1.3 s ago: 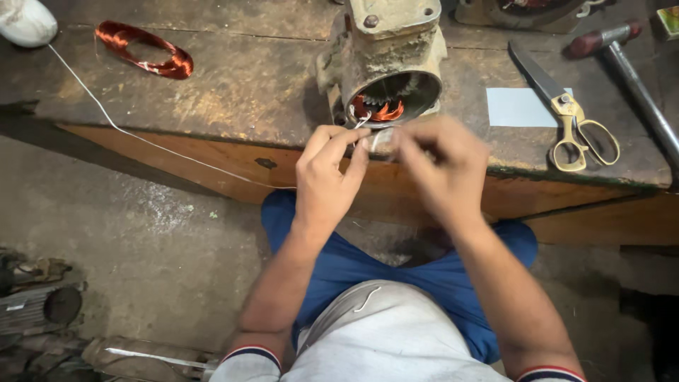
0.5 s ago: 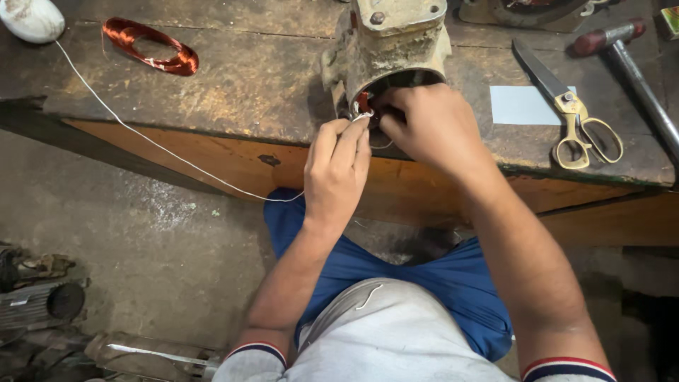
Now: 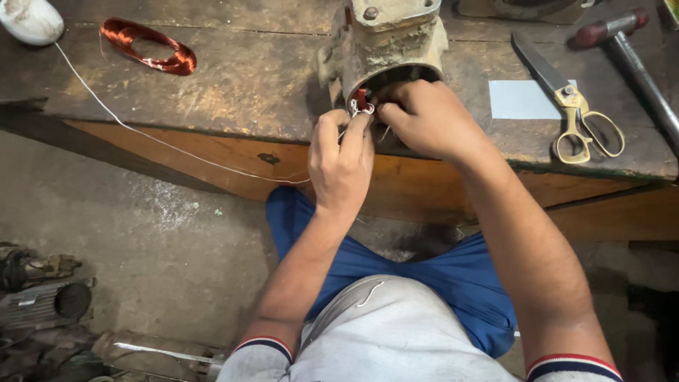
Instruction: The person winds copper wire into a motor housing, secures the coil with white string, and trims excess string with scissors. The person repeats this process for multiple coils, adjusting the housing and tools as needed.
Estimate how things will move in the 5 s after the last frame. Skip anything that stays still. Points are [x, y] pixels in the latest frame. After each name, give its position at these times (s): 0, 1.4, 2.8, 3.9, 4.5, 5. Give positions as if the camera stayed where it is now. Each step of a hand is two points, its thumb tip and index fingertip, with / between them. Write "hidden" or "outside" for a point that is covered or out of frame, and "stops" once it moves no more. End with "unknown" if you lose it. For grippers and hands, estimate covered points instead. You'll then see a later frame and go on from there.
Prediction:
brass-handled scissors: [570, 99] [570, 99] [570, 99] [583, 122] [590, 180] [403, 225]
white string: [186, 155] [225, 165] [191, 173] [227, 180] [211, 158] [199, 164]
left hand: [363, 129]/[363, 113] [374, 179]/[374, 178] [368, 134]/[364, 127] [359, 153]/[355, 140] [349, 154]/[344, 145] [372, 147]/[365, 142]
right hand: [384, 108]/[381, 104] [373, 245]/[358, 223] [415, 137]/[402, 117] [539, 181]/[569, 149] [576, 227]/[583, 213] [432, 272]/[406, 276]

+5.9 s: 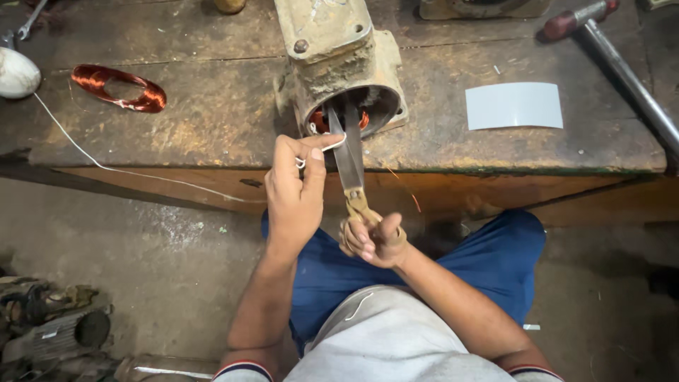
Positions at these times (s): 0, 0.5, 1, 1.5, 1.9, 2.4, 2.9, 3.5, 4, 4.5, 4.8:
beige metal motor housing: [337, 68] [337, 68] [338, 52] [329, 78] [336, 79] [363, 69] [367, 59] [360, 57] [352, 82] stops
brass-handled scissors: [355, 195] [403, 228] [565, 91] stops
white string: [170, 180] [140, 193] [131, 188] [147, 189] [160, 208] [171, 195] [171, 186] [177, 185] [202, 187] [210, 199] [203, 206]
left hand: [317, 148]/[312, 155] [270, 135]/[259, 127] [277, 74]/[294, 30] [321, 127]/[293, 89] [377, 168]/[363, 138] [362, 147]/[362, 128] [377, 132]/[378, 118] [381, 119]/[368, 107] [372, 201]/[385, 191] [383, 195]/[396, 180] [379, 188]/[390, 174]
right hand: [399, 220]/[370, 241] [401, 284]/[391, 273] [579, 134]/[580, 107] [324, 207]/[363, 116] [402, 77]/[400, 16] [405, 150]/[398, 120] [416, 124]/[402, 106] [409, 112]/[394, 99] [388, 237]/[383, 216] [406, 221]/[405, 200] [402, 241]/[404, 228]

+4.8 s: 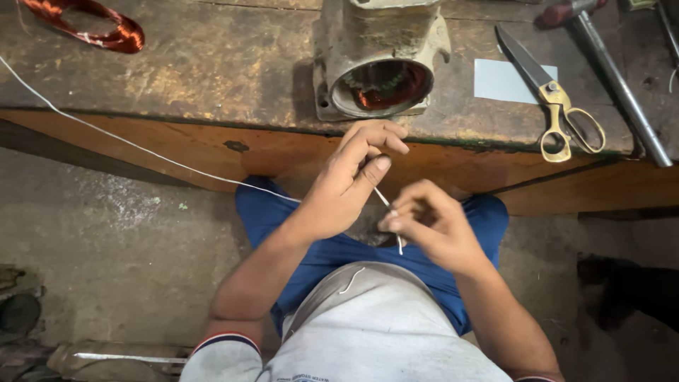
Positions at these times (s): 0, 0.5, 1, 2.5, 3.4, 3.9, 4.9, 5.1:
white string: [186, 167] [199, 176] [198, 159] [203, 179] [185, 167] [181, 164] [205, 153] [207, 159]
left hand: [387, 163]/[400, 149] [380, 141]/[383, 127] [387, 132]/[386, 104] [395, 159]/[396, 154] [378, 137]/[373, 109] [383, 125]/[372, 110] [377, 122]/[378, 131] [366, 96]/[377, 94]
right hand: [393, 221]/[395, 208] [447, 180]/[448, 174] [400, 92]/[412, 91] [412, 148]/[415, 132] [405, 102]/[416, 107] [366, 87]/[417, 109] [408, 187]/[406, 188] [429, 179]/[424, 172]

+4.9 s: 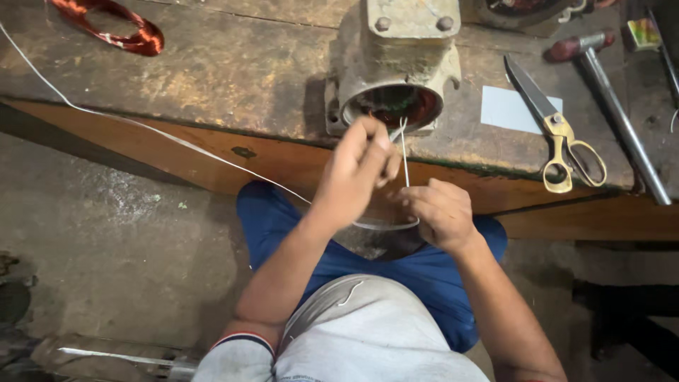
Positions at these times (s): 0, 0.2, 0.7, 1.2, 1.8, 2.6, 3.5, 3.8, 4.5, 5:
brass-handled scissors: [557, 125] [557, 125] [557, 125] [557, 125] [557, 125] [557, 125] [557, 125] [551, 135] [513, 230] [403, 204]
white string: [217, 158] [218, 164] [204, 172] [196, 163] [203, 173] [188, 159] [191, 151] [199, 157] [192, 165] [189, 165]
left hand: [386, 139]/[385, 148] [377, 114]/[388, 113] [393, 175]/[397, 179] [388, 167]/[383, 139] [388, 171]/[386, 162] [386, 155]/[403, 144] [382, 149]/[407, 130] [376, 149]/[374, 134] [376, 150]/[369, 143] [382, 150]/[374, 151]
right hand: [412, 203]/[410, 204] [432, 196]/[427, 189] [415, 221]/[407, 217] [414, 151]/[434, 133] [410, 148]/[415, 139] [427, 149]/[431, 133] [396, 186]/[401, 184] [534, 178]/[550, 158] [491, 268]/[477, 264] [429, 240]/[407, 247]

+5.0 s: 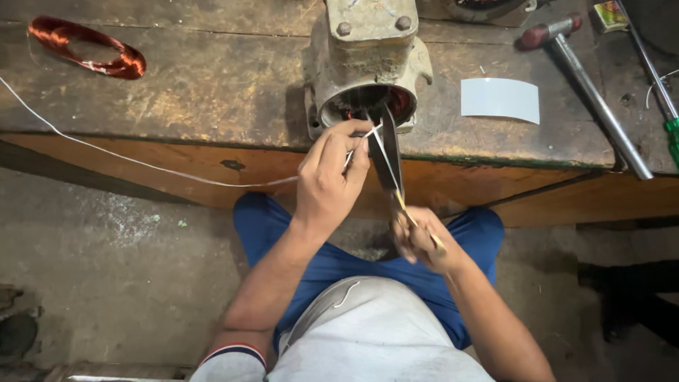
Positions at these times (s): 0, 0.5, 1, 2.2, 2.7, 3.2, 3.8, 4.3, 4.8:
beige metal motor housing: [367, 64] [367, 64] [381, 64] [347, 58] [342, 61] [340, 55] [345, 52] [348, 58] [348, 58]
brass-handled scissors: [399, 197] [448, 216] [559, 98] [562, 92] stops
white string: [180, 175] [162, 159] [86, 131] stops
left hand: [366, 143]/[359, 145] [293, 130]/[286, 128] [359, 134]/[315, 75] [311, 74]/outside [256, 39]/[275, 24] [262, 35]/[284, 15] [323, 111]/[297, 76] [310, 151]/[301, 140] [346, 159]/[352, 136]
right hand: [424, 230]/[406, 239] [435, 250]/[440, 250] [547, 123]/[546, 107] [499, 114]/[499, 97] [330, 130]/[328, 105] [339, 139]/[339, 107] [369, 143]/[363, 118] [364, 152]/[374, 141] [368, 199]/[371, 187]

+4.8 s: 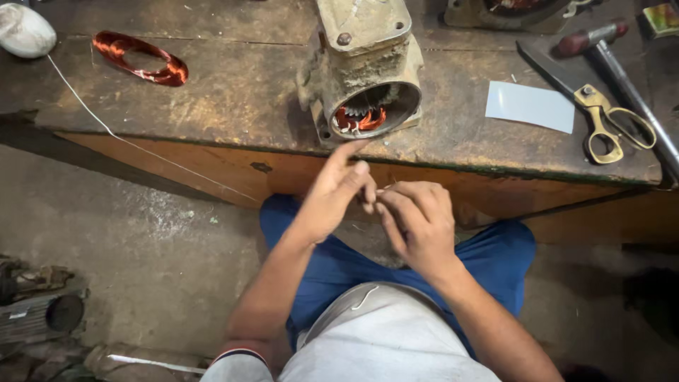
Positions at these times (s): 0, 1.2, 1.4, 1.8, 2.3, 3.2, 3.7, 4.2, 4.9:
copper wire coil: [140, 58] [140, 58] [144, 51] [161, 121] [523, 198] [475, 93] [459, 93] [481, 104] [481, 104]
copper wire coil: hidden hidden hidden hidden hidden [489, 87] [484, 76] [611, 192] [448, 237]
left hand: [362, 167]/[370, 144] [155, 92]/[140, 76] [143, 72]/[143, 59] [145, 145]/[151, 127] [506, 230]/[514, 225] [465, 168]/[479, 151] [478, 150]/[487, 129] [468, 186]/[465, 166] [422, 187]/[444, 171]
right hand: [383, 206]/[386, 194] [511, 109]/[519, 108] [520, 112]/[527, 110] [520, 110]/[526, 113] [561, 104]/[557, 109] [502, 140]/[509, 121] [520, 93]/[526, 98] [671, 280]/[643, 267] [502, 239]/[485, 251]

